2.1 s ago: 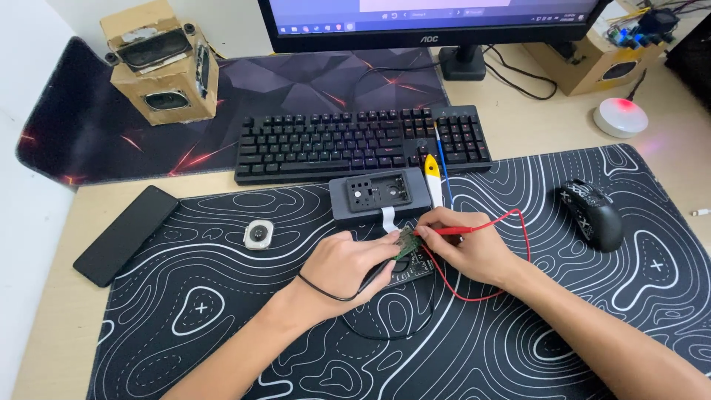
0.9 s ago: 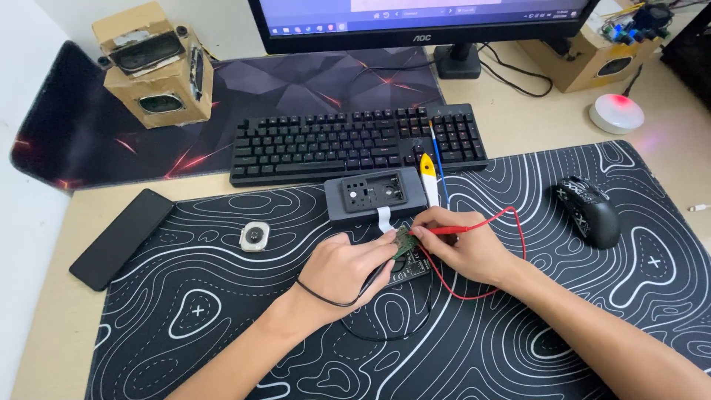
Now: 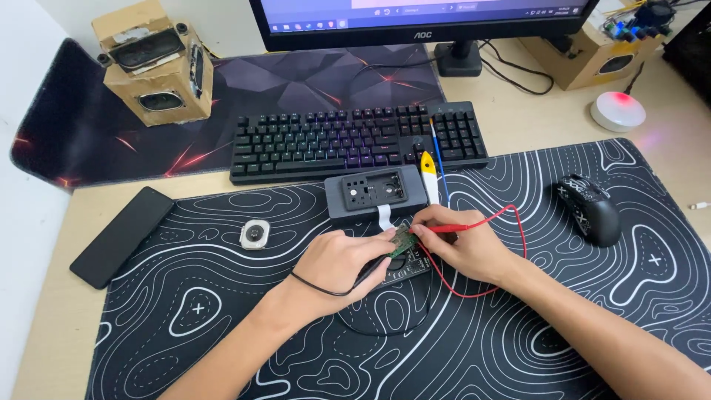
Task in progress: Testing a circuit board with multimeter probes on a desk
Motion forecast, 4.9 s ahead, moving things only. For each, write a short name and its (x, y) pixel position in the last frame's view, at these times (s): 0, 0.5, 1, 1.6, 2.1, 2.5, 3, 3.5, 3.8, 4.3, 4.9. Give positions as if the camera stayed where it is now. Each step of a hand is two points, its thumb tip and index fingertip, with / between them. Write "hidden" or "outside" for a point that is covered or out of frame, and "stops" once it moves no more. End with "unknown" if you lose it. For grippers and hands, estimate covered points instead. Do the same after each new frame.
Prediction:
left hand: (384, 259)/(393, 251) (392, 257)/(399, 247) (386, 257)/(395, 236) (390, 258)/(396, 253) (391, 259)/(396, 254) (389, 256)/(394, 255) (391, 259)/(396, 254) (386, 264)/(396, 248) (395, 265)/(400, 253) (387, 259)/(397, 244) (390, 257)/(394, 238)

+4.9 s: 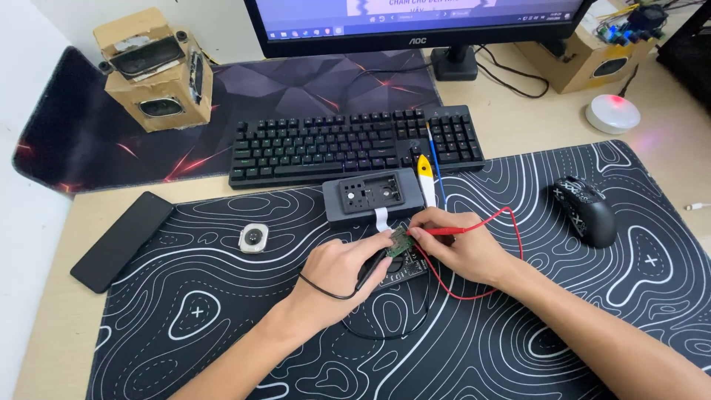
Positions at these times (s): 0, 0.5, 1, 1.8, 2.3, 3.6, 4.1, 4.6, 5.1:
black multimeter probe: (371, 270) (368, 271) (368, 262) (372, 257) (360, 254) (363, 257) (365, 261) stops
left hand: (387, 260)/(391, 241) (388, 260)/(395, 246) (385, 256)/(388, 244) (390, 246)/(392, 237) (376, 246)/(383, 243) (381, 248)/(384, 244) stops

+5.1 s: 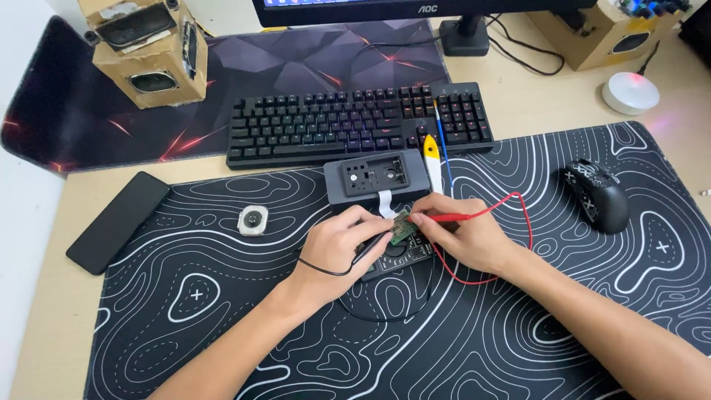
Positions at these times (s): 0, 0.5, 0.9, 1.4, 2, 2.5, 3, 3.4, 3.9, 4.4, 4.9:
red multimeter probe: (447, 218) (447, 215) (446, 216) (448, 216) (446, 215) (446, 216) (446, 215) (455, 216) (653, 205) (624, 182) (610, 189)
right hand: (418, 216)/(409, 215) (417, 214)/(409, 213) (417, 215)/(410, 214) (416, 215)/(410, 215) (416, 215)/(410, 215) (417, 216)/(410, 214) (417, 214)/(410, 213) (421, 221)/(413, 220) (613, 202)/(592, 206) (582, 198)/(591, 169) (577, 217)/(578, 183)

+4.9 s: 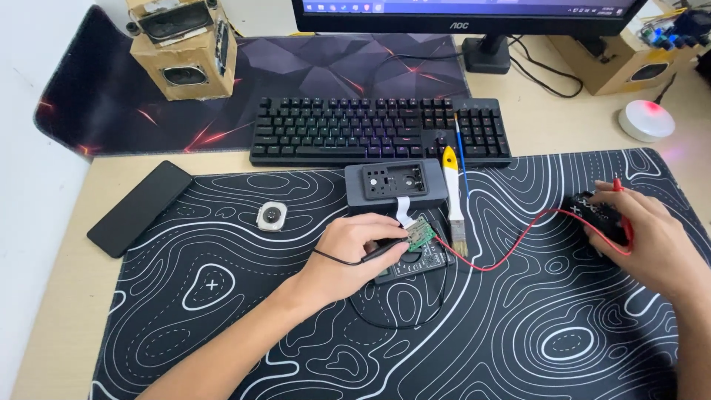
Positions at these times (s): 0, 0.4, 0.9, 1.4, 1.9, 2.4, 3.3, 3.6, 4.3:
red multimeter probe: (623, 211) (623, 211) (630, 208) (630, 206) (637, 206) (637, 204) stops
black multimeter probe: (383, 250) (385, 251) (385, 251) (389, 260) (392, 264) stops
black patterned computer mouse: (599, 223) (600, 224) (602, 219) (603, 216) (612, 215) (611, 213) (612, 208) stops
left hand: (404, 245)/(408, 239) (404, 247)/(408, 239) (405, 249)/(408, 239) (410, 257)/(412, 245) (411, 258)/(413, 245) stops
right hand: (589, 236)/(591, 203) (590, 239)/(591, 206) (592, 232)/(599, 195) (592, 218)/(603, 190) (602, 214)/(613, 190) (602, 213)/(611, 190) (604, 209)/(611, 186) (603, 213)/(610, 193) (608, 207)/(612, 185)

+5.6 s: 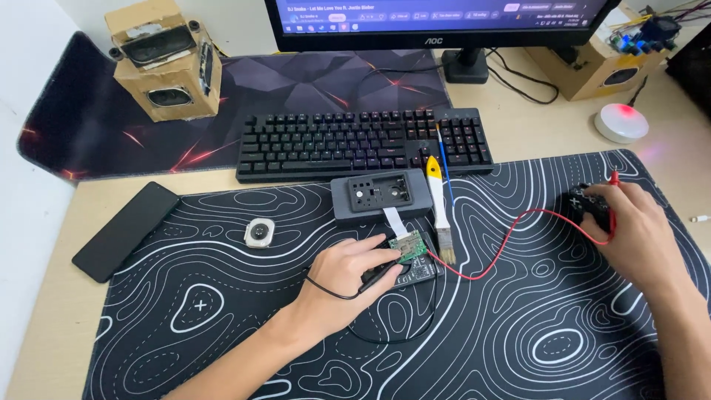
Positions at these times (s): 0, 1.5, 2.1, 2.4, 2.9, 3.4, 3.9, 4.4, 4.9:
red multimeter probe: (613, 203) (613, 203) (614, 205) (614, 204) (613, 204) (612, 204) (607, 206) (598, 211) (601, 211)
black patterned computer mouse: (590, 214) (589, 213) (590, 213) (590, 212) (590, 213) (589, 213) (583, 218) (579, 228) (582, 226)
right hand: (586, 220)/(588, 192) (585, 218)/(589, 192) (583, 217)/(588, 191) (584, 217)/(588, 191) (585, 216)/(587, 189) (582, 217)/(583, 192) (579, 223)/(579, 196) (573, 236)/(570, 211) (577, 235)/(571, 209)

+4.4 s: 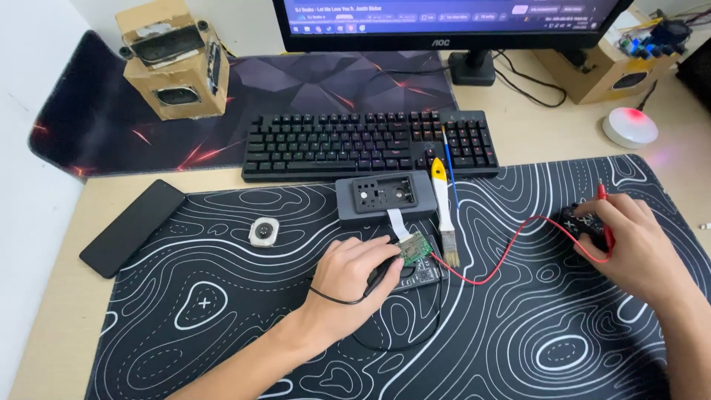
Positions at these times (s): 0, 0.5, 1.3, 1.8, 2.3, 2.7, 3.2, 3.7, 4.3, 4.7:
red multimeter probe: (605, 217) (608, 217) (618, 213) (620, 212) (619, 213) (630, 209) (595, 264) (500, 194) (508, 219) (474, 248)
black patterned computer mouse: (585, 233) (589, 231) (593, 221) stops
right hand: (579, 241)/(576, 216) (583, 240)/(578, 214) (585, 227)/(589, 205) (586, 229)/(589, 205) (585, 229)/(590, 204) (586, 224)/(608, 192) (549, 264)/(521, 281) (473, 202)/(454, 219) (478, 227)/(459, 225) (445, 252)/(440, 225)

